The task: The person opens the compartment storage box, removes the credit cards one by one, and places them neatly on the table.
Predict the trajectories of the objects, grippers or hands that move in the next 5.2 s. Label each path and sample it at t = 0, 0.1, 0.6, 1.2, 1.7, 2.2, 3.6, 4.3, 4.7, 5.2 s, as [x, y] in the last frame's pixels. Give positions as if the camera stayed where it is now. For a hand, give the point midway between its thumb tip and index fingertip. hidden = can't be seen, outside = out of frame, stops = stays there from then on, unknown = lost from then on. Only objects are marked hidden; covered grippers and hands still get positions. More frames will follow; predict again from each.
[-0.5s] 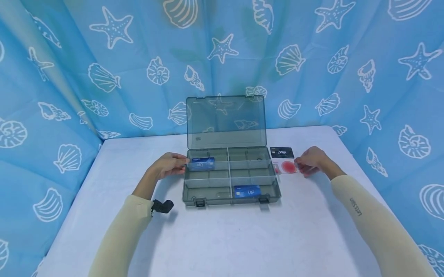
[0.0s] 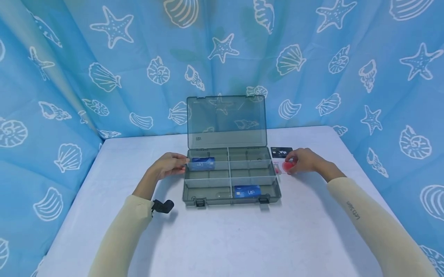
right hand: [287, 167] [288, 166] [289, 168] [290, 168] [287, 155] [284, 152] [259, 185] [256, 179] stops

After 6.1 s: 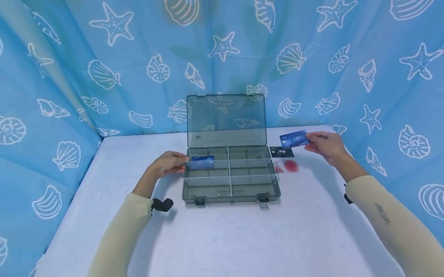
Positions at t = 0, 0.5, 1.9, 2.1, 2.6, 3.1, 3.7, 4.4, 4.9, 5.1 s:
blue VIP card: [295, 139] [306, 146] [305, 152] stops
right hand: [307, 135] [316, 140] unknown

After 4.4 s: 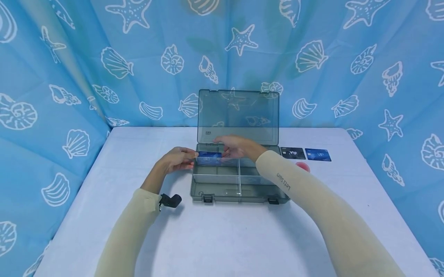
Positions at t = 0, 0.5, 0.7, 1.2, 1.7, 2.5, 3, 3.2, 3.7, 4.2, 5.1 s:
blue VIP card: [210, 158] [210, 156] [210, 153] [210, 150] [229, 136] [313, 151] [331, 164] [332, 168] [332, 170] stops
left hand: [202, 153] [202, 153] [202, 153] [202, 153] [202, 153] [203, 154] [203, 154] [203, 154] [202, 154] [202, 154] [193, 125]
right hand: [222, 141] [220, 143] [218, 149] [218, 147] [241, 132] [321, 144] [336, 158] [337, 161] [338, 163] [337, 158] [293, 123]

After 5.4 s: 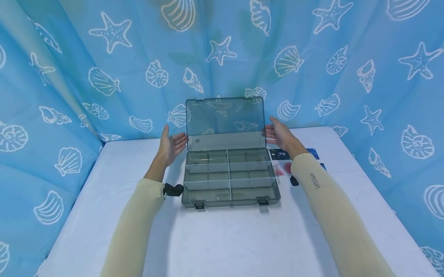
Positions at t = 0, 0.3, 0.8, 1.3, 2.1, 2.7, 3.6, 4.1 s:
left hand: [182, 130] [182, 128] [179, 123] [194, 139] [202, 171] [209, 192] stops
right hand: [270, 123] [270, 122] [274, 116] [271, 139] [259, 182] [262, 194] [261, 190] [259, 187]

